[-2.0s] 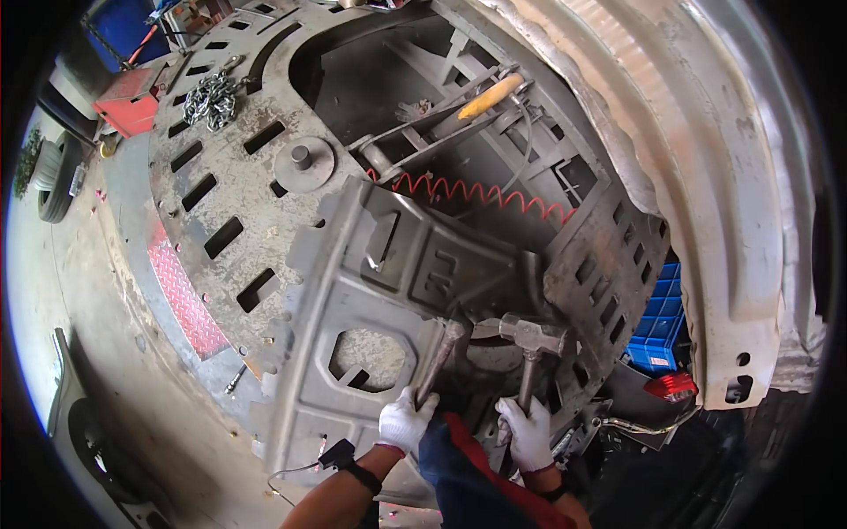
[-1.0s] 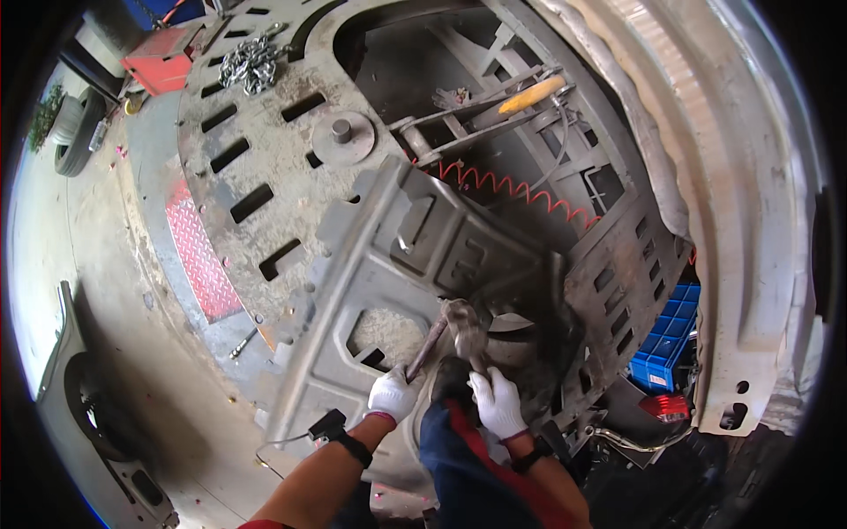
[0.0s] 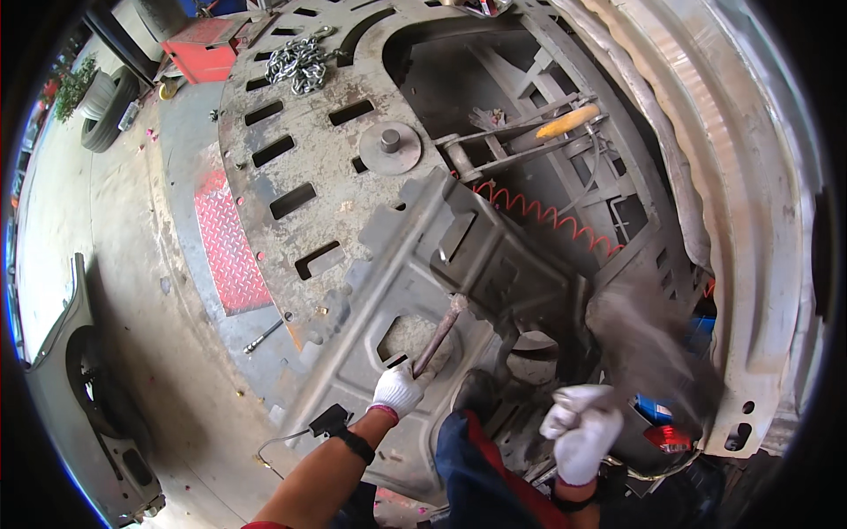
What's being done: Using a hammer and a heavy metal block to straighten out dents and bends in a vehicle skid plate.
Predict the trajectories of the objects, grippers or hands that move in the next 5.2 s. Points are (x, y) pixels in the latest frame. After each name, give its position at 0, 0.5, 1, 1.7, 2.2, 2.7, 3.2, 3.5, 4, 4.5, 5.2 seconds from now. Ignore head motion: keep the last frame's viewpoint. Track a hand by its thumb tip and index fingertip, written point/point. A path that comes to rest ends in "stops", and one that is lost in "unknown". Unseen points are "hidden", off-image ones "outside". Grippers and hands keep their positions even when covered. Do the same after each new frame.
heavy block-headed sledgehammer: (642, 364) (556, 340) (576, 365) (509, 363) (567, 366) (638, 410) (554, 364) (545, 374) (535, 378) (587, 394) (539, 389)
slim pointed body hammer: (439, 336) (452, 347) (476, 370) (449, 341) (477, 372) (461, 352) (467, 381) (442, 404) (456, 347) (465, 337) (447, 373)
left hand: (433, 371)/(419, 377) (440, 383)/(424, 384) (459, 402)/(444, 401) (444, 376)/(427, 378) (455, 399)/(438, 397) (445, 384)/(424, 385) (437, 408)/(418, 404) (419, 430)/(402, 425) (421, 378)/(408, 371) (425, 359)/(407, 352) (406, 377)/(393, 366)
right hand: (587, 403)/(566, 405) (528, 378)/(517, 382) (553, 402)/(537, 407) (510, 389)/(501, 394) (551, 397)/(536, 405) (587, 422)/(575, 416) (538, 390)/(524, 399) (532, 404)/(521, 409) (519, 403)/(509, 411) (551, 413)/(538, 413) (523, 414)/(513, 421)

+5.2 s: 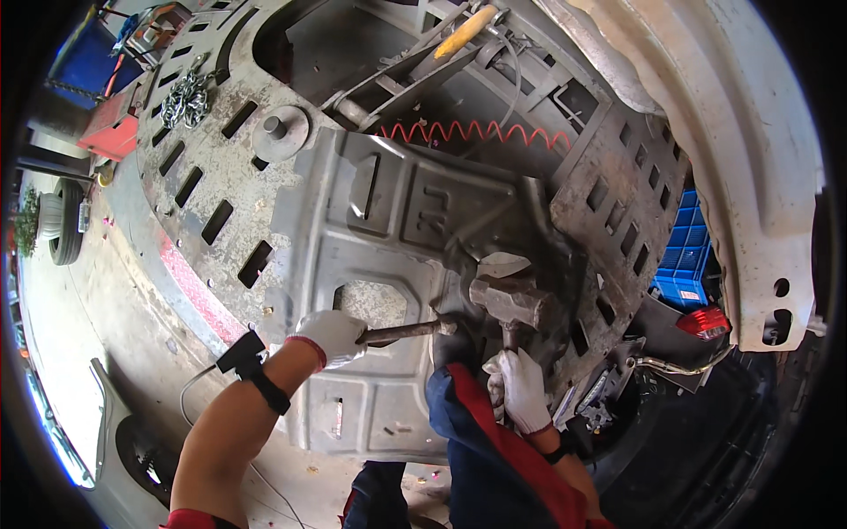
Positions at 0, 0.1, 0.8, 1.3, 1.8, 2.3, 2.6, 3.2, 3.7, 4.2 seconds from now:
heavy block-headed sledgehammer: (511, 319) (512, 323) (510, 322) (557, 334) (479, 331) (537, 366) (550, 400) (566, 451) (575, 481) (612, 310)
slim pointed body hammer: (410, 331) (407, 335) (404, 326) (410, 331) (396, 339) (359, 434) (314, 459) (292, 456) (302, 467) (389, 480)
left hand: (366, 348)/(354, 341) (366, 353)/(352, 346) (365, 349)/(351, 344) (370, 355)/(353, 350) (362, 366)/(349, 360) (355, 467)/(344, 467) (321, 483)/(316, 482) (317, 473)/(314, 472) (335, 467)/(334, 466) (403, 463)/(394, 461)
right hand: (502, 353)/(494, 363) (503, 359)/(495, 368) (501, 348)/(488, 363) (531, 367)/(515, 381) (485, 361)/(479, 378) (525, 396)/(524, 403) (528, 477)/(526, 475) outside (591, 471)/(603, 471) (600, 332)/(608, 332)

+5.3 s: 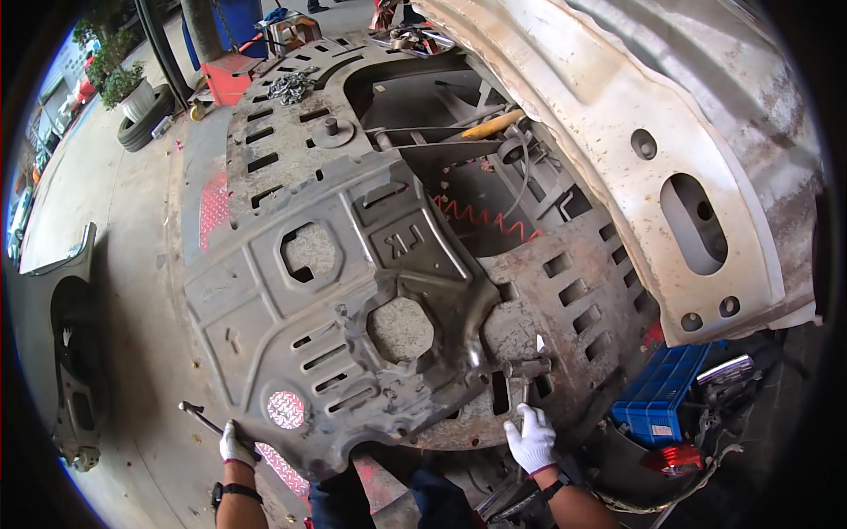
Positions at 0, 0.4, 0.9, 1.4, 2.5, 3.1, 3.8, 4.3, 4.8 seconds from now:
grey metal skid plate: (347, 304) (345, 305) (345, 305) (342, 309) (230, 336) (154, 310) (259, 316) (362, 328) (369, 325)
slim pointed body hammer: (206, 422) (205, 437) (500, 399) (558, 371) (559, 380) stops
left hand: (231, 420)/(236, 420) (244, 451)/(246, 453) (397, 488)/(393, 473) (344, 443)/(357, 436) (257, 385)/(273, 370) (146, 287)/(167, 269) (197, 318)/(217, 328) (300, 327)/(318, 338) (402, 397)/(396, 392)
right hand: (510, 425)/(525, 408) (414, 422)/(424, 398) (489, 404)/(492, 395) (557, 387)/(572, 369) (375, 483)/(340, 454) (251, 519)/(199, 434) (425, 348)/(447, 321) (457, 392)/(473, 367) (460, 388)/(474, 364)

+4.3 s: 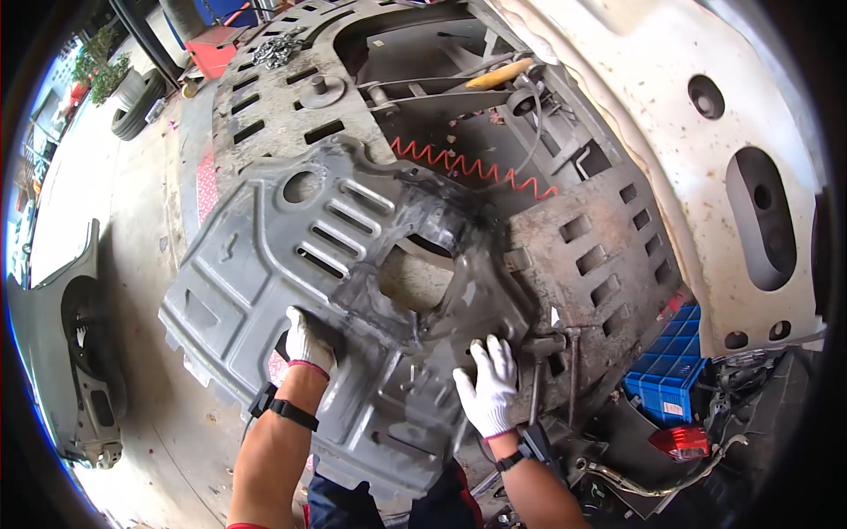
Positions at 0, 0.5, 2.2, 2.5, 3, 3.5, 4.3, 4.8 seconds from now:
grey metal skid plate: (347, 307) (351, 306) (326, 303) (325, 306) (322, 307) (327, 304) stops
slim pointed body hammer: (574, 364) (574, 364) (558, 416) (453, 365) (521, 370) (446, 363) (433, 365) (423, 365)
left hand: (285, 305)/(308, 313) (398, 376)/(392, 369) (417, 376)/(406, 374) (412, 376)/(401, 373) (408, 376)/(398, 374) (411, 375)/(400, 374) (408, 371)/(398, 370) (407, 368)/(397, 367)
right hand: (456, 372)/(473, 345) (460, 366)/(475, 340) (471, 435)/(465, 424) (449, 410)/(440, 416) (473, 408)/(461, 417) (449, 410)/(440, 420) (438, 408)/(431, 421) (433, 403)/(429, 416)

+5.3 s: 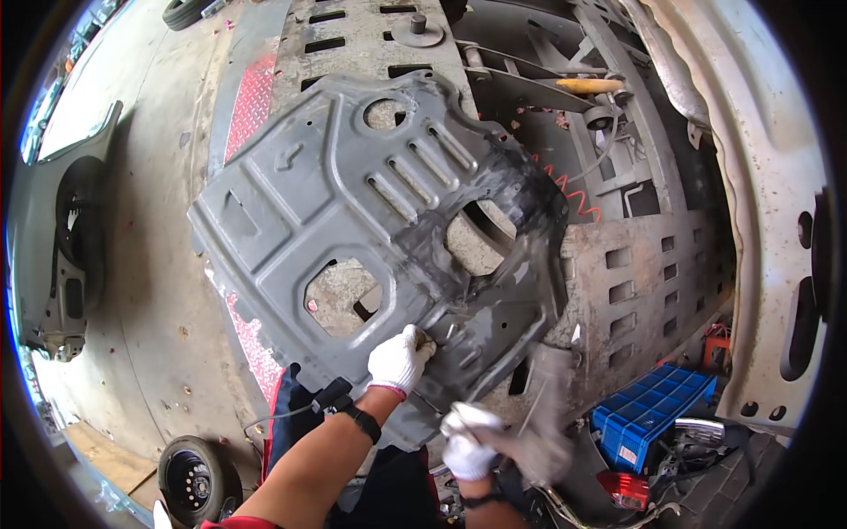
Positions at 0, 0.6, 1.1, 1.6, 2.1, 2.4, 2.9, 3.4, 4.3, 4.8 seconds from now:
grey metal skid plate: (384, 251) (382, 246) (381, 250) (386, 254) (389, 257) (388, 252) (389, 260) (384, 256) (207, 82) (251, 207)
slim pointed body hammer: (519, 447) (460, 335) (514, 344) (558, 357) (579, 360) (579, 368) stops
left hand: (430, 345)/(418, 342) (431, 339)/(416, 337) (427, 343)/(413, 340) (310, 337)/(310, 330) (324, 393)/(327, 387) (316, 383)/(327, 383) (294, 388)/(305, 386) (302, 311)/(301, 302) (85, 239)/(142, 194) (215, 311)/(263, 274)
right hand: (458, 399)/(445, 413) (454, 384)/(443, 393) (482, 390)/(465, 396) (538, 398)/(531, 405) (568, 393)/(578, 391) (503, 400)/(508, 392) (485, 380)/(482, 364) (474, 410)/(474, 379) outside outside

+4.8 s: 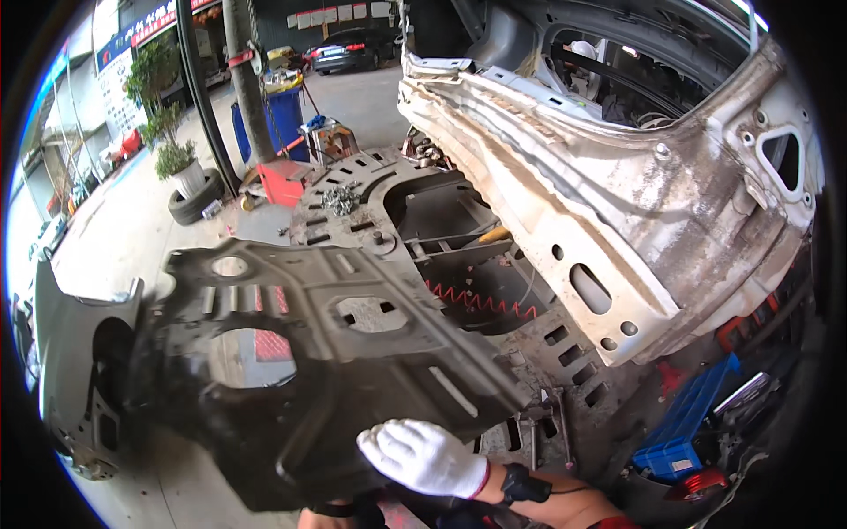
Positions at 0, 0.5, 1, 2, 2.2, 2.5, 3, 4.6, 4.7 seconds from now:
grey metal skid plate: (318, 357) (408, 362) (411, 365) (393, 369) (404, 366) stops
heavy block-headed sledgehammer: (533, 423) (534, 426) (535, 428) (537, 448) (541, 461) (457, 468) (422, 473) (465, 398) (464, 400)
slim pointed body hammer: (562, 421) (562, 421) (562, 421) (562, 421) (562, 421) (562, 421) (573, 412) (368, 425) (378, 418)
left hand: (304, 408)/(328, 392) (386, 469)/(402, 460) (378, 478)/(388, 480) (356, 487)/(365, 484) (435, 504)/(448, 504) (486, 483)/(490, 480) (445, 485)/(452, 481) (364, 447)/(363, 437) (369, 437)/(369, 418)
right hand: (388, 456)/(372, 434) (454, 446)/(442, 432) (540, 461)/(552, 446) (519, 482)/(526, 478) (510, 501)/(517, 496) (537, 479)/(541, 473) (569, 447)/(571, 441) (456, 429)/(466, 433) (457, 431)/(463, 434)

